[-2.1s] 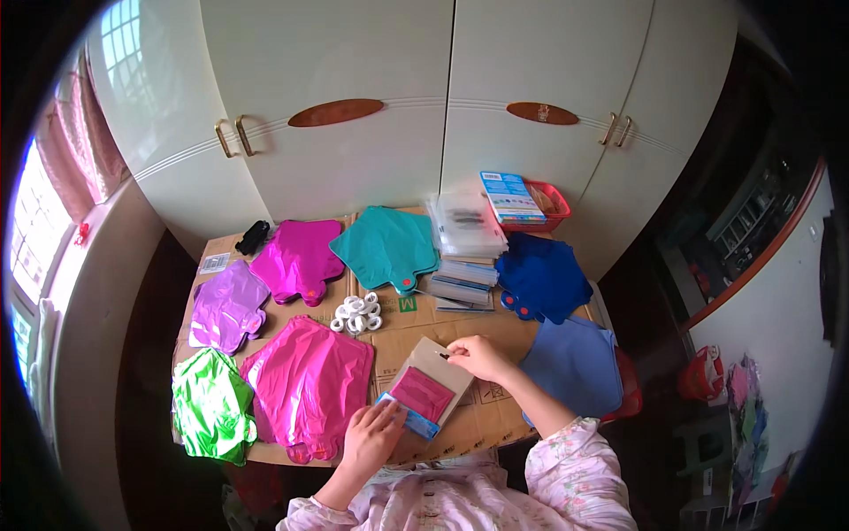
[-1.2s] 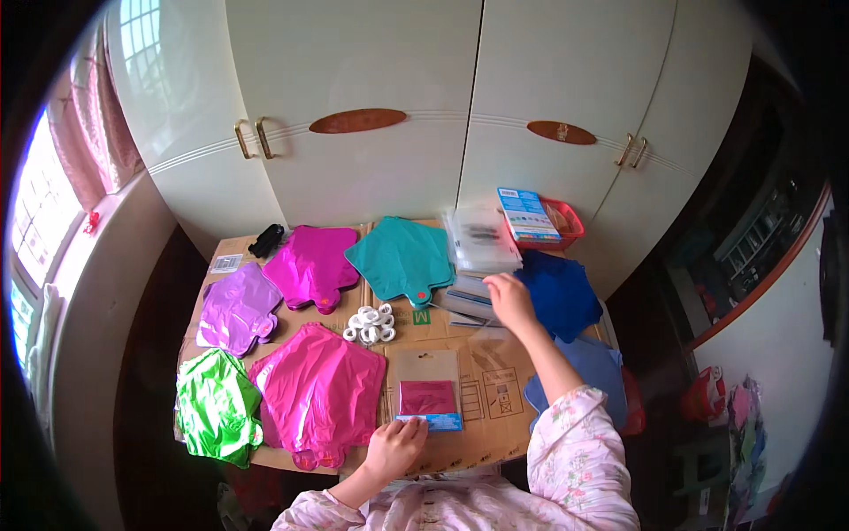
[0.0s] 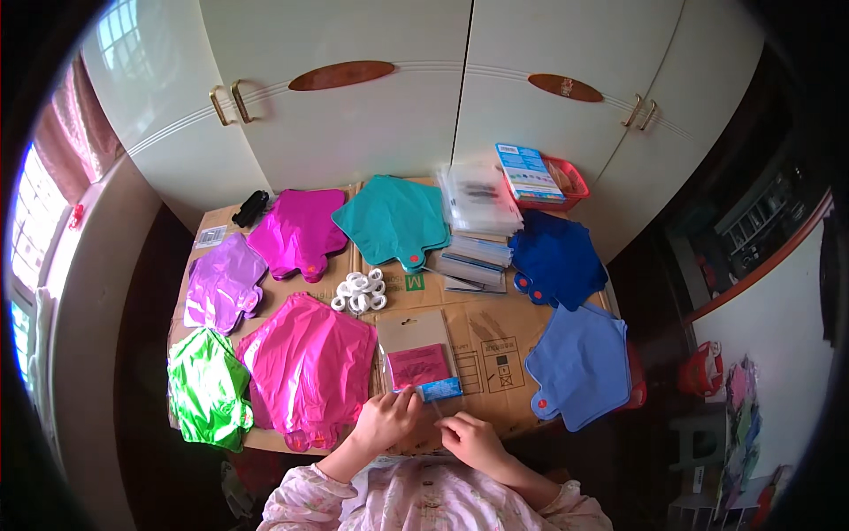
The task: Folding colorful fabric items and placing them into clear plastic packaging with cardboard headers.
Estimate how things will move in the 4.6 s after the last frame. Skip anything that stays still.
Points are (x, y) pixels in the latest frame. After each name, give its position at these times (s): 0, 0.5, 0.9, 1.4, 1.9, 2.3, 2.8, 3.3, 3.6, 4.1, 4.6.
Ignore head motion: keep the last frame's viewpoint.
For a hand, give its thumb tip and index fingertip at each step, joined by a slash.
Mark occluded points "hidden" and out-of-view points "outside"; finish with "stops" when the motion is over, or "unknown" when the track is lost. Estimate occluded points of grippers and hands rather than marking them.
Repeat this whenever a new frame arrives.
thin clear plastic straw: (435, 408) (455, 392) (447, 355) (444, 356) (444, 356) (444, 356) (444, 356) (444, 356) (444, 356) hidden hidden
left hand: (410, 410)/(410, 397) (411, 411)/(415, 400) (413, 411)/(415, 400) (440, 426)/(442, 414) (451, 418)/(450, 412) (451, 416)/(448, 414) (337, 412)/(337, 410) (391, 430)/(399, 406) (389, 415)/(389, 407) (393, 405)/(375, 405) (399, 400)/(380, 390)
right hand: (444, 429)/(440, 423) (455, 438)/(454, 412) (455, 403)/(450, 386) (460, 397)/(451, 387) (468, 399)/(450, 388) (466, 404)/(450, 393) (450, 415)/(450, 399) (451, 412)/(449, 399) (452, 407)/(451, 400) (445, 398)/(452, 380) (446, 393)/(458, 360)

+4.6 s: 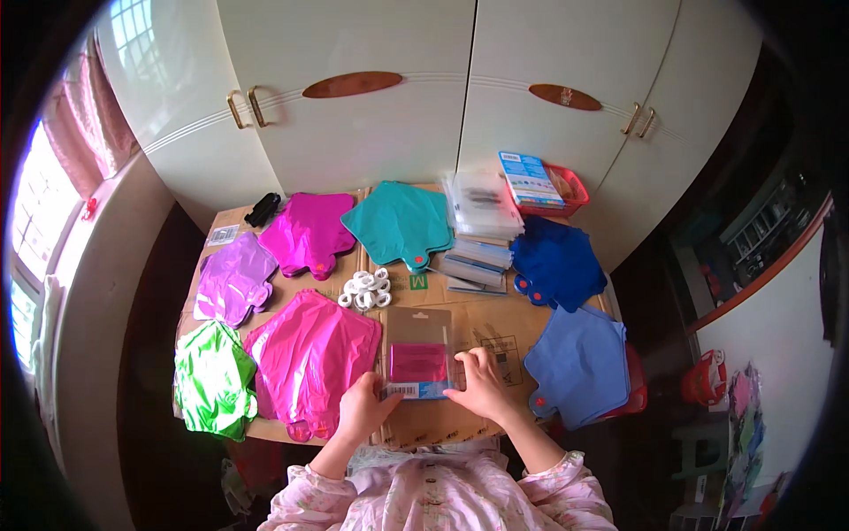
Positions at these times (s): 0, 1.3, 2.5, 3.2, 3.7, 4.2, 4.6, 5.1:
clear packet with header card and folded pink foil: (419, 354) (420, 370) (647, 365) hidden hidden hidden hidden hidden
left hand: (400, 395)/(382, 385) (376, 359)/(391, 362) (359, 371)/(364, 375) (300, 455)/(300, 452) (313, 473)/(313, 475) (295, 466)/(300, 467) (303, 476)/(305, 481) (299, 410)/(292, 402)
right hand: (447, 390)/(459, 358) (463, 406)/(459, 411) (658, 371)/(662, 368) (549, 377)/(551, 364) (318, 428)/(305, 406) (306, 412)/(308, 410) (298, 405)/(305, 401) (307, 387)/(308, 374)

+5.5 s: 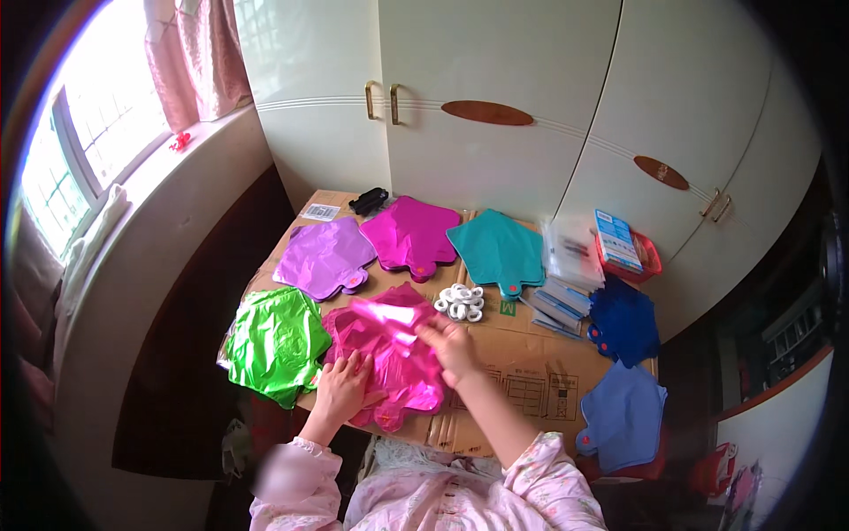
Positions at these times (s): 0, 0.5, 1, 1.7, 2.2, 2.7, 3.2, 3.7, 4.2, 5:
pink star foil balloon: (401, 332) (595, 276) (525, 384) (518, 391) (519, 391) (529, 388) stops
light blue star foil balloon: (622, 416) (622, 416) (622, 416) (622, 416) (622, 416) (622, 416) (627, 415) (632, 412) (698, 408) (626, 315)
dark blue star foil balloon: (624, 320) (624, 320) (624, 320) (624, 320) (624, 320) (624, 320) (624, 320) (624, 320) (624, 320) (588, 315)
left hand: (384, 395)/(368, 355) (379, 400)/(365, 359) (459, 411)/(475, 385) (489, 418)/(507, 387) (493, 423)/(509, 391) (492, 417)/(507, 380) (547, 417)/(562, 399) (571, 414)/(583, 409) (575, 421)/(599, 421) (575, 251)/(578, 242)
right hand: (418, 327)/(415, 321) (620, 300)/(621, 292) (484, 438)/(485, 432) (558, 377)/(569, 355) (544, 369)/(556, 345) (586, 412)/(605, 398) (593, 410)/(595, 411) (609, 412)/(608, 415) (738, 419)/(741, 421) (589, 322)/(595, 324)

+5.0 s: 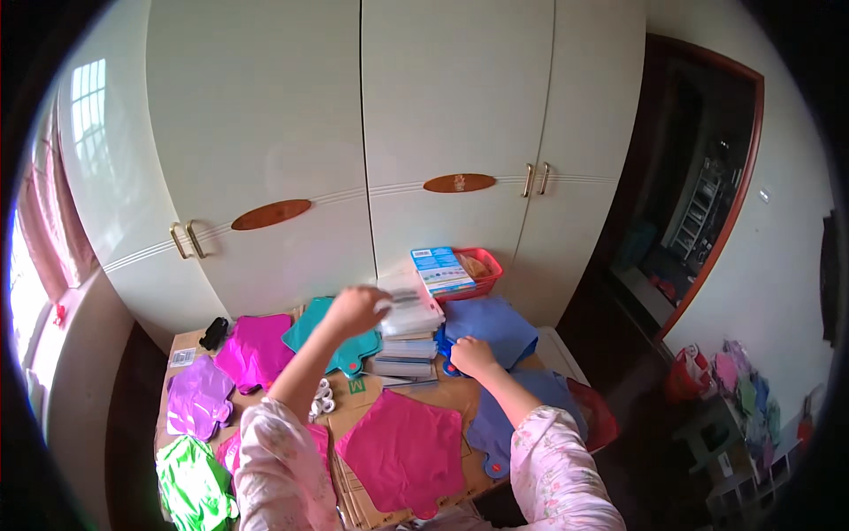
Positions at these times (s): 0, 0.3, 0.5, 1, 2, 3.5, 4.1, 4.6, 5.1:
light blue star foil balloon: (488, 329) (490, 330) (489, 329) (540, 325) (340, 327) (394, 221) (271, 343) stops
dark blue star foil balloon: (450, 349) (453, 348) (459, 355) (517, 317) (293, 335) (366, 200) (229, 353) stops
teal star foil balloon: (332, 337) (332, 337) (332, 337) (332, 337) hidden (336, 254) (276, 330) (247, 371) (249, 365)
magenta star foil balloon: (256, 350) (256, 350) (256, 350) (256, 350) (256, 350) (256, 350) (258, 368) (260, 382) (258, 379)
left hand: (389, 309)/(390, 299) (430, 352)/(432, 339) (440, 355)/(443, 343) (453, 368)/(453, 366) (306, 373)/(311, 368) (331, 368)/(333, 348) (248, 405)/(244, 394) (244, 390)/(245, 381) (248, 384)/(249, 381)
right hand: (453, 356)/(461, 353) (456, 345)/(463, 348) (456, 342)/(461, 346) (548, 305)/(549, 306) (335, 370)/(340, 368) (341, 231)/(343, 225) (258, 388)/(263, 387) (256, 377)/(259, 375) (256, 375)/(262, 373)

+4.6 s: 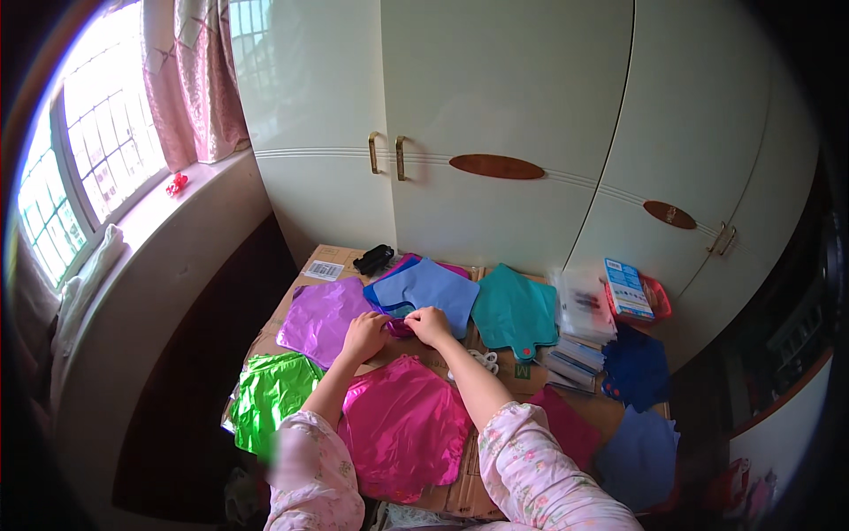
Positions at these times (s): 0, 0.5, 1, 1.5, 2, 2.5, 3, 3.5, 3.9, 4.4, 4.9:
light blue star foil balloon: (428, 292) (431, 292) (431, 254) (451, 209) (345, 315) (349, 312) (352, 311) (371, 287) (425, 204) (302, 397) (294, 400)
dark blue star foil balloon: (378, 292) (379, 290) (400, 250) (433, 192) (297, 324) (301, 323) (305, 323) (286, 352) (270, 378) (251, 413) (242, 420)
magenta star foil balloon: (405, 325) (404, 322) (423, 281) (423, 240) hidden hidden hidden hidden hidden hidden hidden
lilac star foil balloon: (325, 316) (325, 316) (325, 316) (325, 316) (325, 316) (324, 349) (326, 348) (344, 300) (404, 256) hidden hidden
green star foil balloon: (272, 398) (272, 398) (272, 398) (272, 398) (272, 398) (272, 398) (272, 398) (272, 398) (272, 398) (272, 398) (286, 468)
left hand: (386, 329)/(389, 320) (392, 324)/(393, 320) (407, 333)/(397, 306) (392, 324)/(378, 302) (319, 355)/(318, 337) (308, 351)/(309, 346) (317, 352)/(316, 353) (306, 350)/(279, 341) (302, 346)/(276, 336) (284, 418)/(280, 394) (275, 414)/(273, 399)
right hand: (404, 319)/(407, 319) (404, 317)/(410, 317) (445, 277)/(447, 276) (423, 253)/(417, 252) (338, 363)/(343, 362) (333, 351)/(335, 344) (334, 351)/(339, 343) (364, 299)/(366, 305) (391, 227)/(393, 225) (305, 455)/(309, 452) (310, 459)/(311, 457)

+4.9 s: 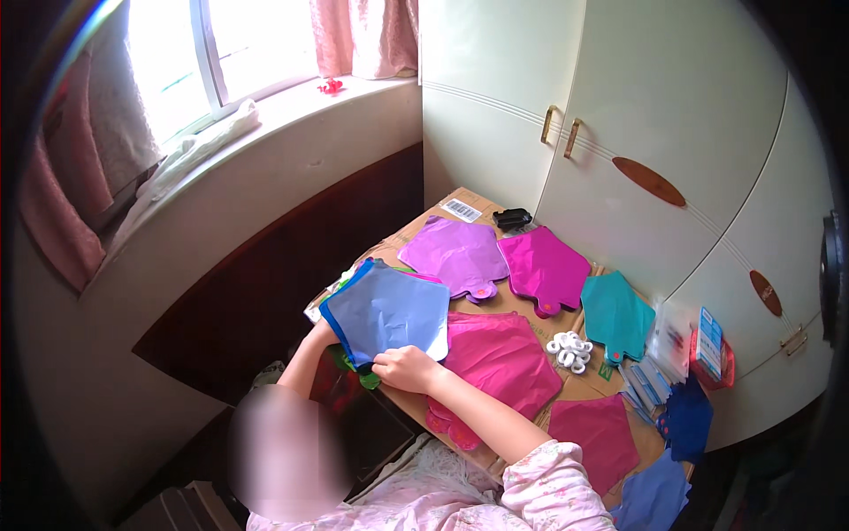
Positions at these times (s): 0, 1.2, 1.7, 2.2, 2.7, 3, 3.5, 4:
light blue star foil balloon: (391, 313) hidden hidden (583, 453) (572, 453) stops
dark blue star foil balloon: (333, 312) hidden (714, 294) (546, 421) (537, 420) hidden hidden hidden
green star foil balloon: (358, 372) (395, 281) (670, 286) (546, 426) (530, 434) (536, 410) (533, 411) (527, 412)
left hand: (361, 321)/(364, 307) (358, 353)/(331, 323) (469, 395)/(473, 349) (549, 463)/(552, 447) (535, 458)/(539, 447) (543, 450)/(548, 438) (501, 521)/(508, 518) (533, 504)/(535, 519)
right hand: (382, 373)/(383, 372) (419, 287)/(417, 287) (696, 320)/(700, 316) (535, 506)/(542, 496) (573, 510)/(602, 497) (576, 500)/(598, 485) (614, 440)/(631, 424) (610, 437)/(620, 423)

